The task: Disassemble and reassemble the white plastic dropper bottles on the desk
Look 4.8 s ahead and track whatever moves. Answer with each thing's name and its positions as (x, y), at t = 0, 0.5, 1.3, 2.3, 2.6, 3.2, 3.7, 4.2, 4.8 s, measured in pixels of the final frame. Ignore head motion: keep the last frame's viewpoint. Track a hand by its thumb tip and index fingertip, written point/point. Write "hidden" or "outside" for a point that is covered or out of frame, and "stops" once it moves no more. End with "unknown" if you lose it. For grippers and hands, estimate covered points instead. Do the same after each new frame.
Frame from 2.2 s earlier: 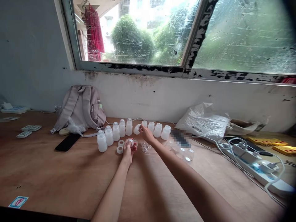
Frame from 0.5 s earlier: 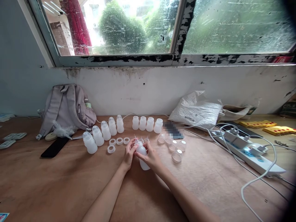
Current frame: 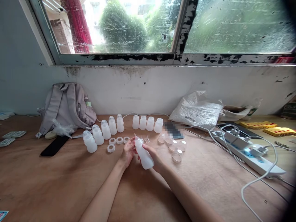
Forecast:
white plastic bottle: (145, 157) (144, 158) (143, 155) (139, 151) (136, 155) (135, 158) (133, 149) (135, 153) (141, 161)
white collar with clear dropper tip: (139, 143) (138, 145) (137, 145) (133, 144) (131, 149) (131, 147) (129, 137) (134, 139) (146, 147)
clear plastic cap: (161, 139) (161, 139) (161, 139) (161, 139) (161, 139) (161, 139) (158, 141) (154, 142) (149, 141)
left hand: (135, 141)/(138, 138) (133, 140)/(138, 141) (136, 142)/(137, 141) (131, 139)/(135, 137) (133, 143)/(135, 145) (133, 142)/(133, 141) (127, 138)/(135, 138) (140, 146)/(139, 143) (151, 159)/(150, 148)
right hand: (143, 145)/(137, 148) (141, 147)/(139, 149) (140, 148)/(139, 146) (136, 154)/(139, 149) (133, 158)/(136, 152) (135, 153)/(135, 151) unknown

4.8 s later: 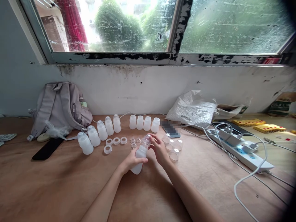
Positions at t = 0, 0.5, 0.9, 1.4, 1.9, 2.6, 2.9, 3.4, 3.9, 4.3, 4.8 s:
white plastic bottle: (139, 161) (138, 161) (138, 161) (137, 162) (135, 163) (126, 125) stops
white collar with clear dropper tip: (143, 147) (143, 148) (142, 147) (139, 148) (137, 150) (128, 117) (124, 118) stops
white screw collar ring: (123, 141) (123, 141) (123, 141) (123, 141) (123, 141) (123, 141) (123, 141) (123, 140) (126, 147) (127, 148) (127, 145)
clear plastic cap: (147, 141) (145, 143) (144, 143) (140, 143) (138, 146) (129, 115) (124, 116) stops
left hand: (148, 159)/(147, 148) (148, 159)/(147, 152) (148, 159)/(147, 153) (145, 159)/(142, 155) (143, 163)/(140, 154) (120, 145)/(120, 142) (122, 147)/(124, 142) (126, 148)/(125, 141) (127, 149)/(125, 143) (127, 149)/(126, 143) (129, 147)/(125, 140)
right hand: (151, 137)/(148, 135) (147, 140)/(146, 138) (146, 141)/(145, 139) (141, 142)/(141, 139) (139, 147)/(139, 143) (128, 118)/(126, 114) (124, 118)/(123, 114) (124, 117)/(122, 113) (124, 118)/(124, 113) (136, 144)/(134, 144) (134, 154)/(130, 154)

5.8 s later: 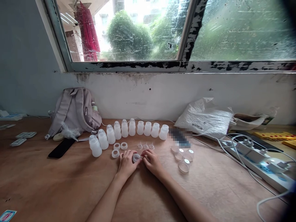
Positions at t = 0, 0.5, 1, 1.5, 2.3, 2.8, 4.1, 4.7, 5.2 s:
white plastic bottle: (141, 128) (141, 128) (141, 128) (141, 128) (141, 128) (139, 130) (146, 161) (148, 162) (148, 164)
white screw collar ring: (136, 158) (140, 159) (142, 158) (142, 159) (132, 150) (128, 150) (138, 157) (140, 154) (139, 153)
clear dropper tip: (140, 157) (140, 158) (141, 159) (140, 161) (129, 150) (125, 150) (134, 156) (136, 152) (136, 150)
left hand: (139, 159)/(137, 154) (138, 153)/(140, 153) (140, 165)/(143, 153) (142, 162)/(144, 155) (130, 146)/(131, 149) (123, 144)/(126, 152) (137, 152)/(136, 153) (138, 154)/(134, 146) (138, 154)/(136, 146)
right hand: (146, 157)/(142, 157) (143, 158)/(142, 158) (145, 157)/(146, 156) (145, 159)/(145, 157) (145, 147)/(142, 140) (140, 128)/(140, 127) (147, 163)/(147, 155) (146, 163)/(146, 158) (145, 162)/(144, 161)

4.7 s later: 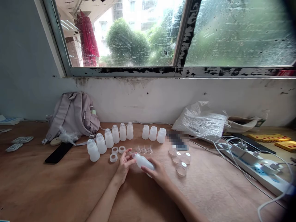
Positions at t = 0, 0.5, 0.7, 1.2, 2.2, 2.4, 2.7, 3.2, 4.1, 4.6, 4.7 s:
white plastic bottle: (146, 165) (145, 167) (142, 168) (141, 174) (135, 166) (139, 170) (142, 175) (145, 178) stops
white screw collar ring: (137, 158) (137, 157) (134, 162) (134, 164) (135, 152) (140, 155) (146, 161) (149, 165) stops
clear dropper tip: (134, 155) (134, 154) (127, 158) (130, 159) (135, 147) (141, 149) (148, 156) (152, 159) stops
clear plastic cap: (181, 170) (181, 170) (181, 170) (181, 170) (181, 170) (171, 179) (170, 181) (157, 157) (155, 165) (153, 163) (151, 162)
left hand: (135, 158)/(132, 150) (136, 157)/(134, 149) (135, 156)/(136, 153) (137, 158)/(137, 152) (139, 163)/(138, 159) (143, 166)/(140, 158) (147, 172)/(145, 164) (149, 176)/(148, 166) (150, 176)/(148, 165) (148, 176)/(146, 166) (147, 176)/(144, 165)
right hand: (143, 167)/(143, 161) (142, 166)/(142, 165) (139, 173)/(140, 163) (139, 167)/(139, 170) (182, 166)/(185, 161) (176, 169)/(176, 164) (169, 175)/(167, 164) (159, 151)/(156, 148) (154, 161)/(155, 161) (152, 161)/(154, 161) (150, 161)/(153, 161)

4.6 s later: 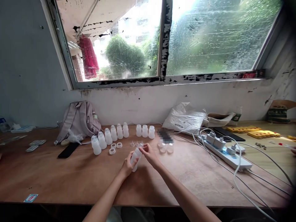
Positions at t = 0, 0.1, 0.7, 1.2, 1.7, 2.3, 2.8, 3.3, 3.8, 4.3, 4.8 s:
white plastic bottle: (135, 162) (134, 162) (136, 128) (132, 131) stops
white screw collar ring: (138, 152) (137, 152) (138, 123) (132, 125) stops
white screw collar ring: (119, 145) (119, 145) (119, 145) (121, 146) (127, 146) (134, 152) (136, 153) (137, 155) (137, 153) stops
clear dropper tip: (142, 145) (142, 145) (142, 145) (142, 145) (142, 145) (137, 152) stops
clear plastic cap: (140, 148) (139, 148) (138, 121) (132, 123) stops
left hand: (137, 158)/(137, 153) (136, 158)/(135, 152) (126, 146)/(128, 145) (121, 147)/(122, 146) (128, 148)/(127, 145) (133, 154)/(132, 145) (138, 155)/(138, 149) (137, 151)/(137, 151) (135, 146)/(137, 148) (138, 152)/(140, 148) (137, 155)/(141, 147)
right hand: (140, 148)/(142, 148) (139, 148)/(141, 149) (137, 125)/(137, 121) (131, 126)/(131, 122) (139, 134)/(139, 130) (138, 155)/(136, 152) (143, 152)/(139, 150) (143, 151)/(139, 150) (139, 151)/(138, 151) (140, 151)/(141, 151) (141, 152)/(141, 149)

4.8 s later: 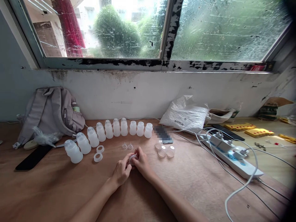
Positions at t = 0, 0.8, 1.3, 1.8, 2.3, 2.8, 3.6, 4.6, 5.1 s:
white plastic bottle: (133, 128) (133, 128) (133, 128) (134, 136) (137, 154) (136, 154) (138, 156) (142, 159) (143, 162)
white screw collar ring: (133, 158) (132, 159) (122, 150) (122, 152) (123, 151) (122, 150) (127, 153) (132, 158) (132, 165)
clear dropper tip: (131, 160) (129, 157) (119, 150) (119, 150) (121, 149) (120, 149) (123, 152) (127, 158) (127, 166)
left hand: (130, 165)/(135, 154) (130, 154)/(130, 151) (118, 147)/(120, 148) (119, 148)/(121, 149) (120, 148)/(123, 150) (119, 147)/(121, 149) (124, 153)/(123, 147) (133, 163)/(131, 154) (134, 171)/(133, 160)
right hand: (135, 159)/(135, 155) (133, 157)/(132, 155) (136, 137)/(134, 129) (137, 136)/(137, 136) (137, 158)/(141, 145) (137, 157)/(137, 151) (139, 151)/(139, 153) (144, 150)/(143, 155) (144, 151)/(144, 156)

